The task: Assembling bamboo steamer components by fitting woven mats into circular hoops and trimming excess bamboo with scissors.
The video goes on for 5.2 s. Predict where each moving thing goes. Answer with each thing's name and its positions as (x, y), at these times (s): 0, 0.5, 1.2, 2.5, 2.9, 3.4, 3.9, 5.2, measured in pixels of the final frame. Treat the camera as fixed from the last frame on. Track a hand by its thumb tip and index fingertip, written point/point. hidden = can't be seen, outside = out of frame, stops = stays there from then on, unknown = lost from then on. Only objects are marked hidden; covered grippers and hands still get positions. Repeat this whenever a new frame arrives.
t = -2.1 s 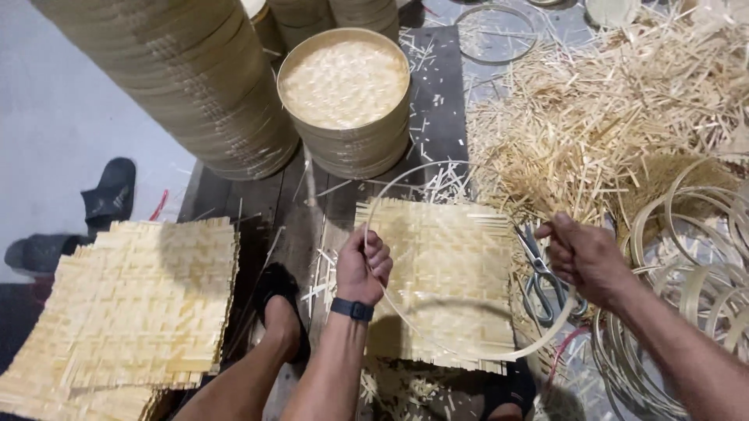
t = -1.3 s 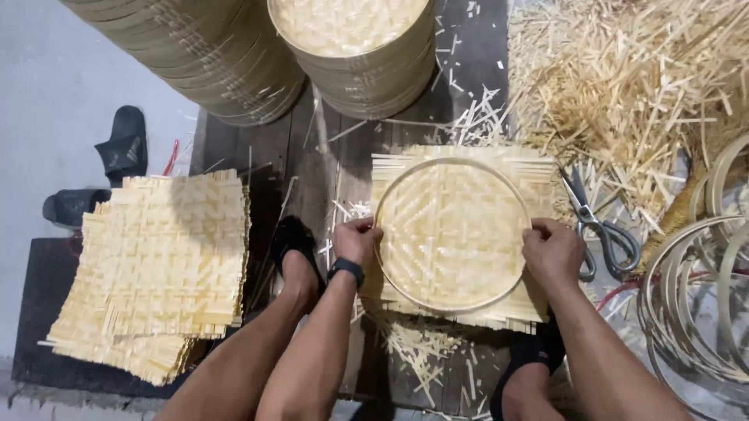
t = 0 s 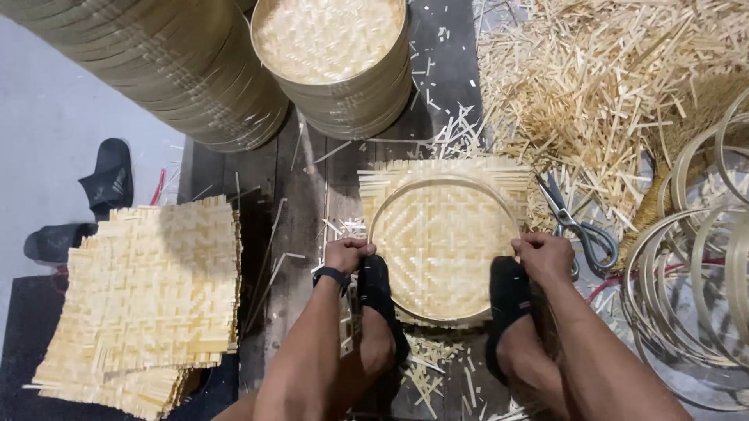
thin bamboo hoop: (444, 248) (459, 243) (452, 254) (437, 234) (435, 262) (462, 267) (447, 273) (448, 264)
woven bamboo mat: (445, 243) (458, 234) (452, 250) (437, 234) (435, 261) (462, 267) (447, 276) (447, 266)
large metal scissors: (571, 228) (571, 228) (571, 228) (571, 228) (571, 228) (571, 228) (571, 228) (538, 261)
left hand: (370, 249)/(366, 244) (444, 174)/(443, 162) (441, 175)/(433, 182) (349, 205)/(348, 218) (358, 228)/(371, 246) (346, 211)/(384, 219) (405, 227)/(400, 230) (485, 283)/(473, 241)
right hand: (515, 243)/(524, 240) (413, 309)/(414, 266) (467, 176)/(465, 183) (581, 222)/(589, 232) (509, 246)/(494, 254) (549, 241)/(517, 245) (501, 255)/(501, 271) (539, 276)/(547, 266)

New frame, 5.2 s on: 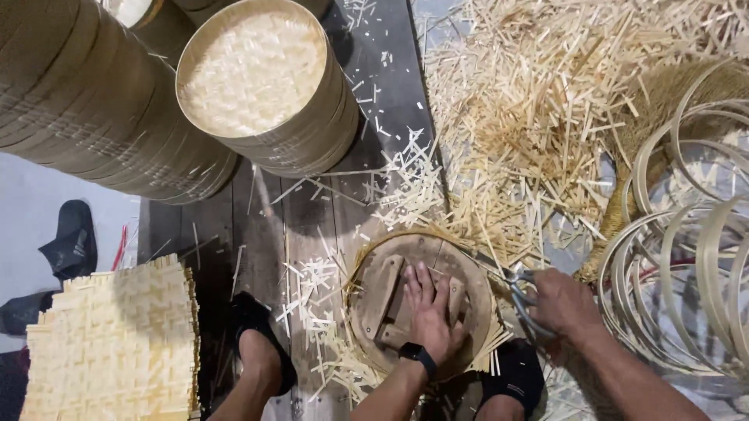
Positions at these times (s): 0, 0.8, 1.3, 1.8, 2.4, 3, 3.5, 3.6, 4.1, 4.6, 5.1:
large metal scissors: (517, 292) (523, 286) (530, 283) (525, 281) (479, 258) (489, 276) (493, 270) (497, 270) (494, 277) (490, 272) (485, 266)
left hand: (464, 320)/(446, 276) (442, 341)/(457, 289) (460, 327)/(423, 279) (447, 352)/(432, 292) (421, 349)/(435, 304) (450, 317)/(414, 267) (439, 339)/(434, 276) (436, 343)/(439, 281) (456, 315)/(419, 278) (456, 338)/(420, 285) (445, 354)/(428, 292)
right hand: (527, 302)/(535, 289) (524, 287)/(528, 270) (523, 289)/(531, 270) (522, 283)/(533, 268) (500, 266)/(507, 253) (502, 281)/(515, 274) (513, 283)/(514, 270) (512, 281)/(514, 270) (494, 281)/(511, 267) (499, 285)/(512, 267) (498, 273)/(510, 257)

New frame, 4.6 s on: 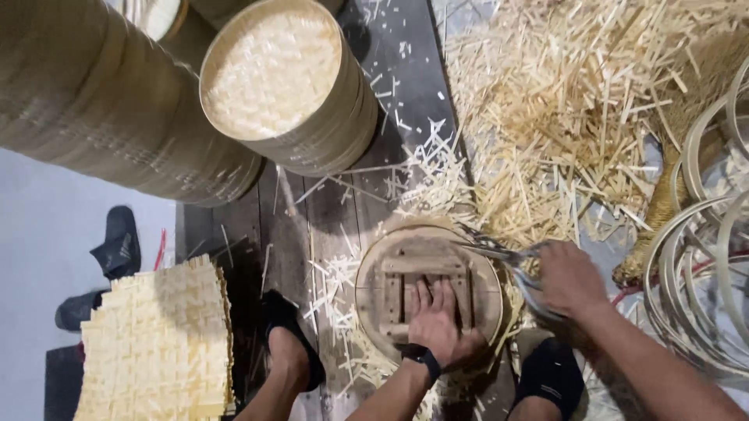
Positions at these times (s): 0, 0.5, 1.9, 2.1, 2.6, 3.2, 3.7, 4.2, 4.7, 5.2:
thin bamboo hoop: (428, 299) (435, 297) (443, 311) (445, 312) (439, 309) (438, 312) (438, 308) (438, 318) (444, 310) (438, 279)
round wooden mold: (428, 298) (434, 297) (441, 311) (443, 312) (436, 309) (438, 314) (439, 310) (436, 320) (441, 310) (437, 281)
large metal scissors: (515, 263) (509, 256) (525, 261) (515, 264) (527, 260) (577, 230) (582, 237) stops
left hand: (479, 331)/(441, 277) (468, 347)/(449, 283) (420, 355)/(457, 333) (421, 356)/(457, 334) (418, 352)/(452, 340) (443, 306)/(450, 298) (473, 245)/(459, 239) (395, 251)/(389, 253) (371, 302)/(370, 304) (400, 342)/(400, 338)
right hand: (525, 276)/(541, 257) (524, 264)/(537, 246) (538, 278)/(546, 258) (526, 277)/(528, 249) (534, 272)/(540, 256) (567, 263)/(595, 246) (502, 302)/(506, 308) (514, 312)/(515, 313) (507, 333)/(512, 329) (504, 311)/(505, 311)

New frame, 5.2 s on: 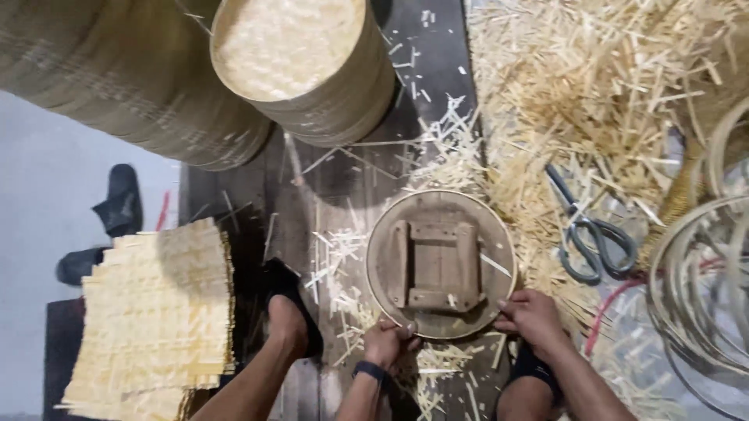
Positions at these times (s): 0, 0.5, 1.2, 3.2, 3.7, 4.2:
thin bamboo hoop: (441, 264) (435, 261) (391, 190) (281, 28) (268, 32) (268, 32)
woven bamboo mat: hidden hidden (392, 190) (282, 32) (270, 35) (270, 35)
round wooden mold: (440, 265) (434, 259) (514, 307) (424, 253) stops
woven bamboo mat: (161, 304) (161, 304) (161, 304) (161, 304) (181, 293) (270, 249)
left hand: (399, 324)/(399, 320) (390, 303)/(382, 304) (310, 189)/(315, 180) (310, 120)/(304, 86) (249, 295)/(231, 292) (303, 308)/(300, 290)
right hand: (506, 299)/(506, 300) (498, 277)/(512, 263) (569, 374)/(538, 343) unknown

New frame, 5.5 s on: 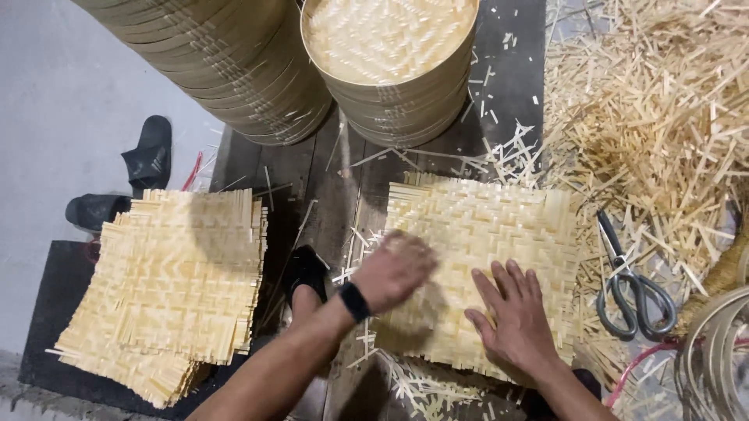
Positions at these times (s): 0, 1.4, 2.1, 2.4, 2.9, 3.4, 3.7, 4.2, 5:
woven bamboo mat: (480, 276) (463, 283) (486, 316) (470, 288) (473, 297) stops
thin bamboo hoop: hidden hidden hidden hidden outside outside outside (599, 257) (526, 255)
left hand: (427, 275)/(431, 258) (438, 270)/(429, 241) (527, 363)/(549, 340) (436, 329)/(460, 294) (435, 331)/(459, 296) (439, 328)/(455, 300) (458, 320)/(454, 300) (429, 227)/(443, 245) (464, 270)/(457, 258)
right hand: (469, 312)/(477, 269) (469, 315)/(476, 270) (532, 307)/(542, 275) outside outside outside outside outside (697, 252)/(642, 254)

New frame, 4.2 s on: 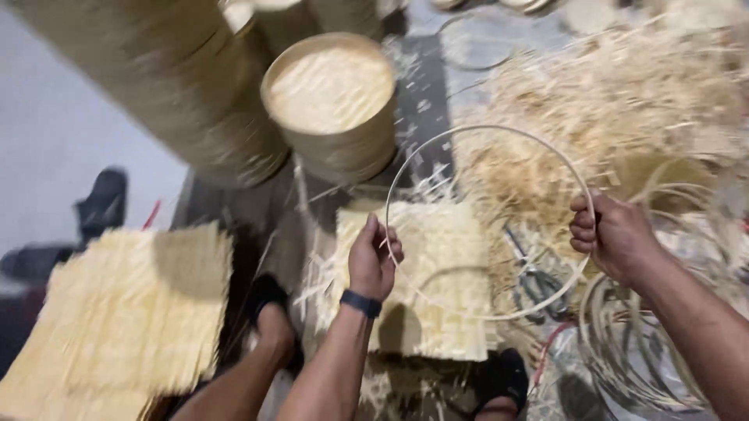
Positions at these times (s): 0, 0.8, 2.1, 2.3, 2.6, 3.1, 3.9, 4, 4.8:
woven bamboo mat: (412, 281) (412, 281) (412, 281) (412, 281) (412, 281) (412, 281) (423, 262) (422, 269) (412, 281)
thin bamboo hoop: (489, 222) (442, 227) (412, 277) (412, 280) (413, 284) (409, 283) (421, 282) (420, 288) (411, 287)
left hand: (371, 220)/(384, 233) (399, 234)/(394, 228) (347, 272)/(342, 265) (347, 273)/(342, 269) (347, 275)/(343, 271) (372, 241)/(364, 229) (410, 213)/(401, 226) (408, 219)/(398, 233) (368, 220)/(364, 235)
right hand: (589, 193)/(582, 210) (536, 202)/(511, 212) (470, 269)/(476, 262) (471, 267)/(478, 264) (473, 272)/(481, 270) (436, 290)/(450, 269) (424, 214)/(424, 220) (428, 215)/(431, 224) (458, 227)/(457, 245)

